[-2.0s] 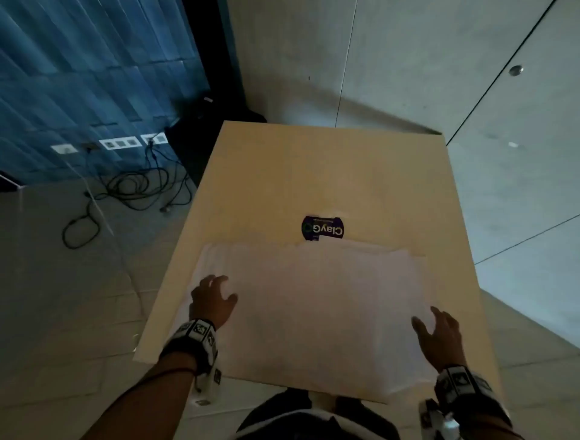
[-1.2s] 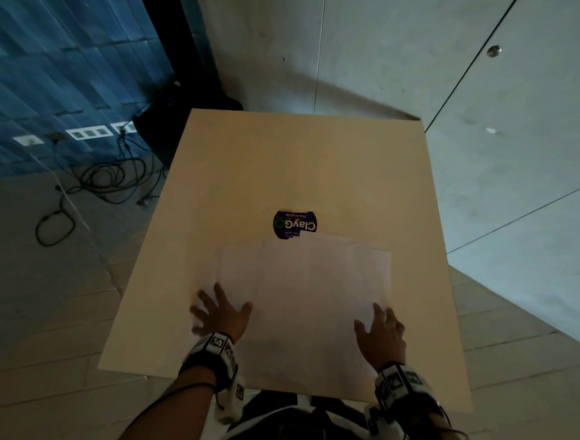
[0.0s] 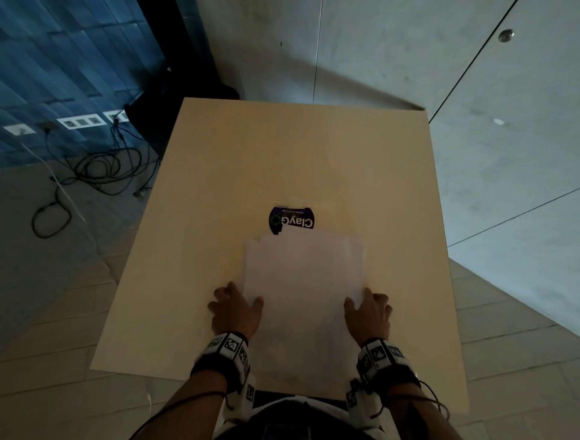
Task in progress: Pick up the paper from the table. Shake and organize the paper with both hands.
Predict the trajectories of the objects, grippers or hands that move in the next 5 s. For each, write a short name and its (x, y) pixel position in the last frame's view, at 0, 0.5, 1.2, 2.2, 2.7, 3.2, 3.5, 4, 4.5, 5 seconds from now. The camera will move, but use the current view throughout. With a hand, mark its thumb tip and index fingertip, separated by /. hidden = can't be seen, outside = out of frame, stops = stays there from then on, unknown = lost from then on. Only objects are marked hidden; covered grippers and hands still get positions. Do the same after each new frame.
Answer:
stack of white paper sheets: (304, 310) (303, 305) (303, 303) (302, 304) (298, 303) (305, 285) (309, 263) (313, 259) (308, 257) (307, 263)
left hand: (261, 296)/(230, 285) (274, 293)/(249, 283) (277, 295)/(252, 279) (276, 300)/(252, 280) (268, 296)/(244, 275) (266, 288)/(261, 266) (265, 271)/(258, 248) (268, 268)/(260, 246) (264, 266)/(262, 258) (262, 266)/(256, 247)
right hand: (347, 298)/(364, 293) (336, 295)/(351, 290) (326, 288)/(344, 290) (320, 298)/(333, 293) (322, 306)/(322, 287) (338, 301)/(339, 280) (350, 281)/(355, 266) (353, 272)/(358, 257) (351, 270)/(352, 260) (354, 269)/(358, 250)

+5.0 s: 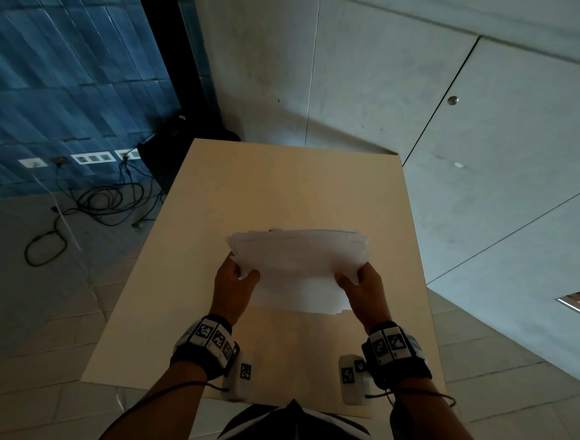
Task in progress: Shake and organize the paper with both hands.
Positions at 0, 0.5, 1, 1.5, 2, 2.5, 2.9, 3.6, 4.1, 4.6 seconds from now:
stack of white paper sheets: (297, 269) (303, 260) (299, 259) (301, 259) (303, 259) (301, 248) (304, 258) (311, 250) (303, 254) (303, 257)
left hand: (257, 271)/(253, 254) (261, 261)/(258, 247) (262, 263)/(257, 246) (265, 264)/(252, 238) (264, 266)/(261, 248) (260, 259)/(256, 241) (263, 256)/(261, 238) (269, 253)/(267, 235) (264, 254)/(261, 238) (265, 255)/(261, 239)
right hand: (337, 275)/(341, 259) (346, 267)/(348, 252) (340, 269)/(340, 263) (335, 277)/(343, 257) (342, 279)/(355, 262) (342, 271)/(344, 252) (342, 276)/(338, 248) (343, 274)/(343, 270) (341, 264)/(340, 248) (345, 261)/(342, 249)

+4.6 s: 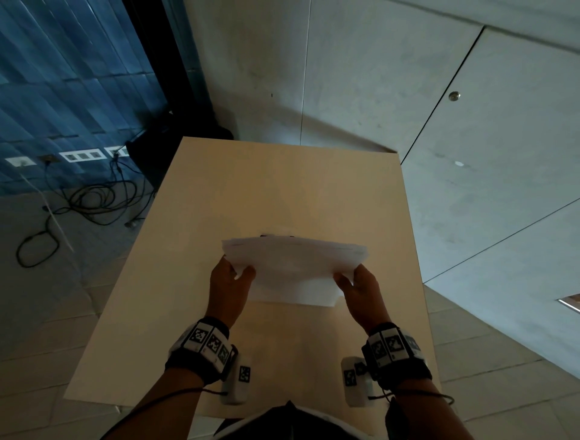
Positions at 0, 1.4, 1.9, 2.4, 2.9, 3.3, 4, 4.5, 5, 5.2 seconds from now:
stack of white paper sheets: (294, 269) (293, 266) (298, 255) (307, 251) (299, 272) (301, 248) (299, 252) stops
left hand: (252, 268)/(248, 251) (254, 269)/(246, 256) (254, 260)/(248, 241) (259, 253)/(258, 242) (256, 265)/(253, 249) (252, 250)/(251, 234) (255, 253)/(252, 235) (255, 259)/(248, 241) (256, 259)/(250, 241) (260, 261)/(253, 240)
right hand: (337, 273)/(335, 261) (337, 276)/(334, 265) (343, 268)/(338, 260) (347, 271)/(342, 257) (341, 269)/(338, 254) (346, 260)/(346, 244) (347, 261)/(344, 246) (346, 267)/(340, 255) (346, 268)/(341, 253) (341, 273)/(341, 245)

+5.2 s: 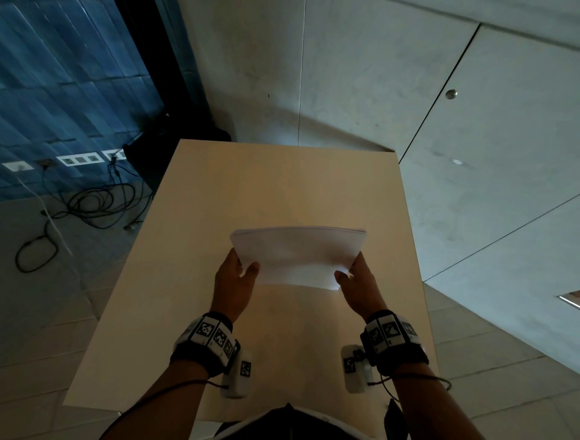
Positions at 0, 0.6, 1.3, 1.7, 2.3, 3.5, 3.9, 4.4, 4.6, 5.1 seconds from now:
stack of white paper sheets: (297, 257) (297, 253) (296, 257) (296, 259) (297, 256) (318, 264) (309, 258) (307, 259) stops
left hand: (258, 264)/(250, 243) (262, 258)/(249, 232) (236, 232)/(250, 240) (236, 232)/(251, 241) (258, 249)/(252, 235) (248, 261)/(243, 255) (251, 253)/(250, 247) (252, 255)/(253, 250) (241, 250)/(252, 250) (240, 248)/(252, 253)
right hand: (340, 274)/(339, 246) (334, 273)/(336, 253) (358, 228)/(345, 243) (358, 229)/(345, 240) (357, 224)/(351, 227) (371, 253)/(368, 245) (360, 267)/(360, 261) (366, 261)/(352, 260) (374, 256)/(352, 262) (373, 257)/(357, 272)

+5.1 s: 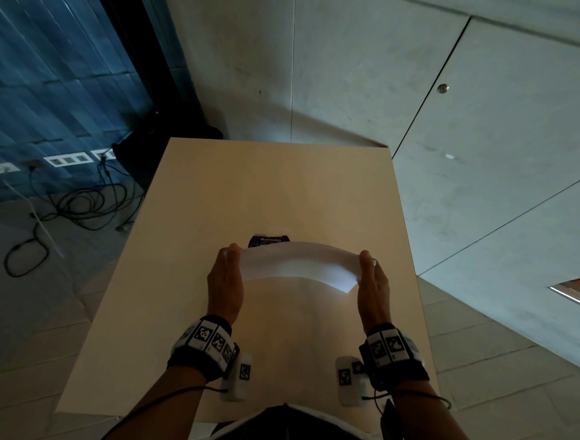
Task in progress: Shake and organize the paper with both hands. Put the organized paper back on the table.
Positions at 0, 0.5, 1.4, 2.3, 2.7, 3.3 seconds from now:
stack of white paper sheets: (300, 261) (300, 262) (291, 267) (288, 285) (277, 306) (270, 274)
left hand: (233, 248)/(245, 253) (234, 249)/(237, 239) (250, 259)/(253, 251) (240, 277)/(245, 272) (238, 284)/(236, 280) (237, 251)/(234, 249)
right hand: (366, 254)/(352, 270) (366, 250)/(355, 269) (296, 266)/(292, 240) (320, 267)/(318, 257) (309, 294)/(307, 287) (298, 264)/(305, 260)

